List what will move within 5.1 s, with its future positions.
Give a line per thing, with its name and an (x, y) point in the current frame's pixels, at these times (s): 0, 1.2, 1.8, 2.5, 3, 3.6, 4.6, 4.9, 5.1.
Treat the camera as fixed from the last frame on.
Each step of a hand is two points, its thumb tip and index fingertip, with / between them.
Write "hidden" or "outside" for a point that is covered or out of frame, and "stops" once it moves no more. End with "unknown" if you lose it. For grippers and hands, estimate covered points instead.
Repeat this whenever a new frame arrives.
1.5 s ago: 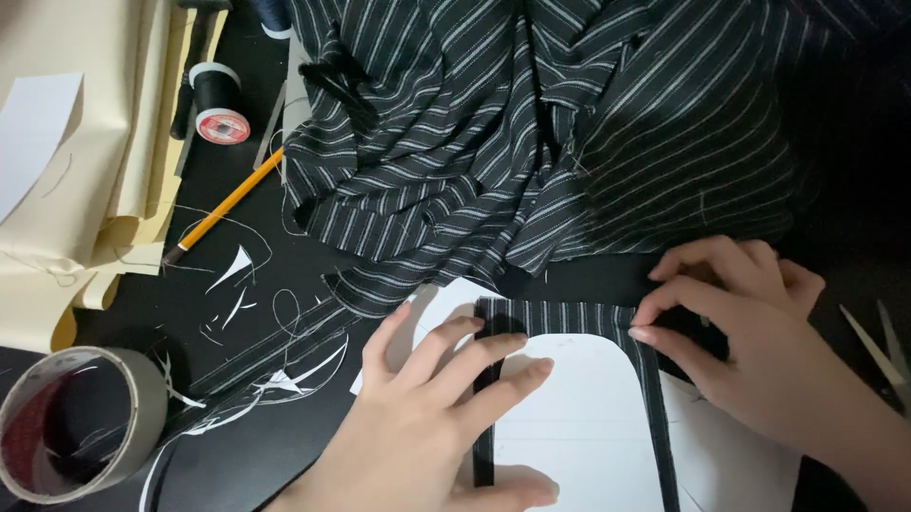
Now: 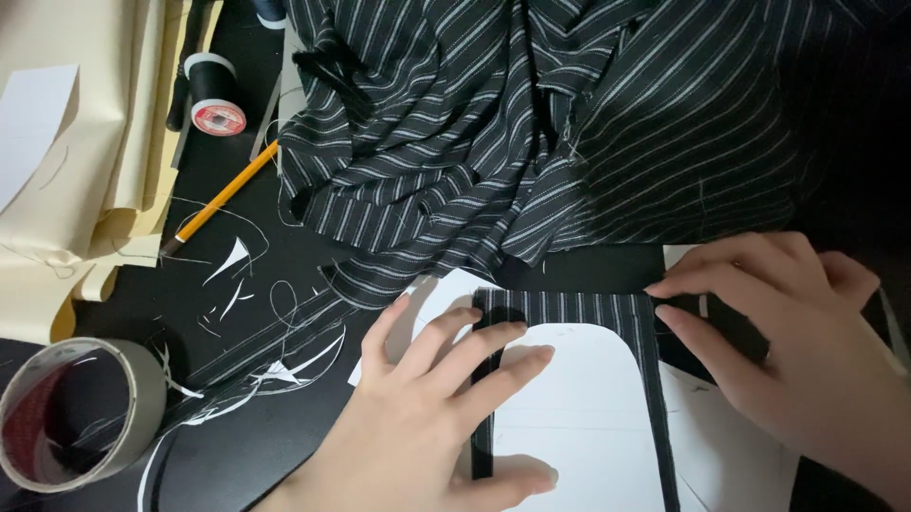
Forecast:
striped fabric piece with white backing: (567, 404) (584, 398) (589, 401) (590, 406) stops
left hand: (556, 475)/(546, 356) (583, 396)/(576, 360) (578, 407)/(571, 377) (576, 409)/(570, 377) (577, 406)/(572, 377) (584, 414)/(563, 381) (584, 410)/(571, 376) stops
right hand: (676, 319)/(655, 298) (626, 314)/(617, 315) (579, 319)/(577, 320) (600, 340)/(576, 333) (615, 351)/(578, 341) (676, 344)/(658, 309) (623, 330)/(644, 344) (629, 326)/(640, 342) (631, 323)/(639, 342)

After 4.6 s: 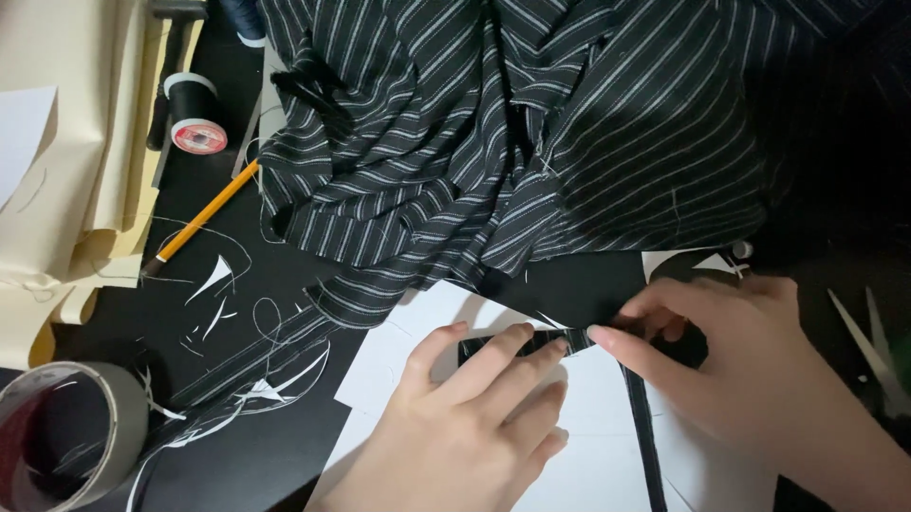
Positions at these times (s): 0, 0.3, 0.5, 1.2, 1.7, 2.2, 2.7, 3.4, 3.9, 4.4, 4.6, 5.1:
striped fabric piece with white backing: (572, 417) (572, 418) (573, 418) (573, 417) (572, 418) (568, 418) (572, 435) (568, 421) (561, 417) (566, 417) stops
left hand: (565, 419)/(551, 385) (565, 420)/(553, 387) (565, 417)/(552, 387) (565, 420)/(552, 390) (565, 426)/(548, 399) (567, 416)/(545, 404) (559, 407)/(552, 398) (569, 403)/(541, 391) (574, 436)/(522, 345) (571, 433)/(549, 356) stops
right hand: (603, 337)/(625, 350) (609, 333)/(620, 349) (611, 330)/(619, 349) (605, 335)/(606, 348) (599, 347)/(588, 328) (573, 391)/(559, 340) (582, 396)/(562, 337) (584, 395)/(607, 338) (585, 412)/(634, 340) (629, 363)/(635, 331) (618, 357)/(643, 342) (615, 372)/(606, 349)

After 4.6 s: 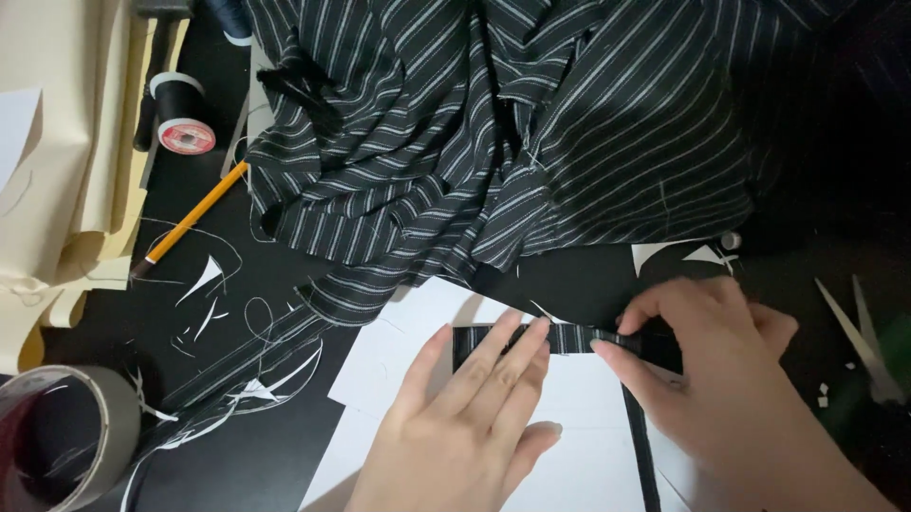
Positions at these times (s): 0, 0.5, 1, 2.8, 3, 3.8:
striped fabric piece with white backing: (558, 411) (561, 412) (559, 413) (580, 419) (581, 422) (579, 430)
left hand: (562, 426)/(541, 355) (559, 426)/(545, 355) (558, 423)/(543, 350) (552, 437)/(587, 367) (556, 441)/(589, 369) (561, 445)/(586, 340)
right hand: (609, 351)/(633, 336) (605, 366)/(597, 343) (591, 375)/(615, 405) unknown

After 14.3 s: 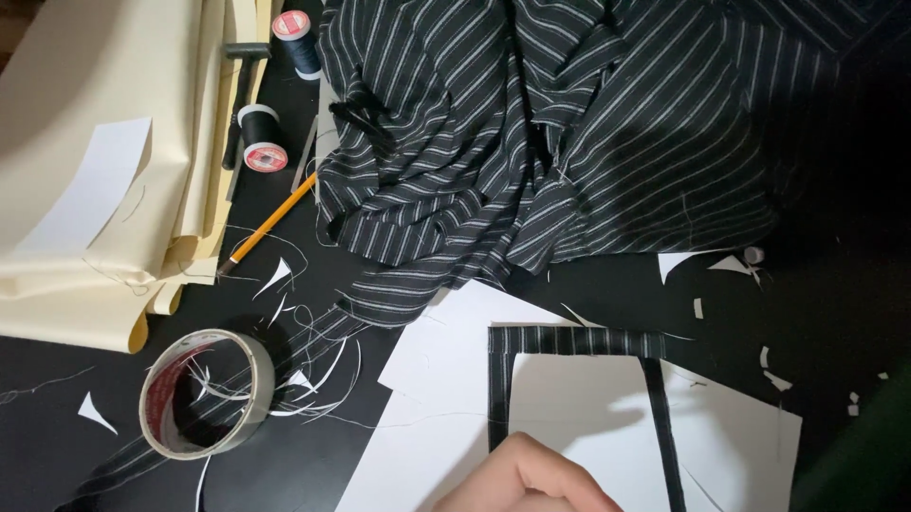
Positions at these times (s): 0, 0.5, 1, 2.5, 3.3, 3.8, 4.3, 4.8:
striped fabric piece with white backing: (581, 420) (581, 420) (581, 420) (585, 398) (574, 387) (580, 395) (579, 382) (562, 326)
small white tape piece: hidden hidden (608, 361) hidden hidden (661, 421) (655, 420) (634, 382)

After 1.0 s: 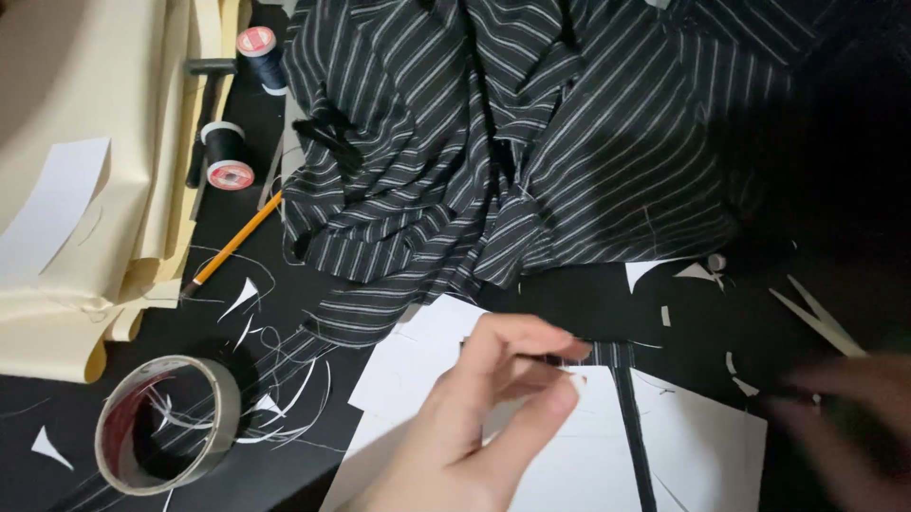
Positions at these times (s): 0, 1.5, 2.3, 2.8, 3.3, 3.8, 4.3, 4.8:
striped fabric piece with white backing: (576, 434) (558, 418) (546, 407) (553, 414) (551, 402) (524, 353) (528, 372) (529, 381)
small white tape piece: (578, 381) hidden hidden (632, 440) (626, 438) (605, 401) (581, 377) (591, 383)
left hand: (564, 391)/(567, 345) (606, 495)/(612, 442) (587, 486)/(609, 419) (605, 438)/(598, 322) (598, 435)/(596, 320) (581, 395)/(572, 301) (566, 371)/(552, 269) (574, 379)/(557, 277)
right hand: (731, 417)/(731, 368) (597, 368)/(593, 355) (589, 405)/(588, 366) (602, 419)/(609, 378) (617, 394)/(618, 360) (628, 336)/(625, 309) (608, 319)/(597, 305) (617, 312)/(612, 335)

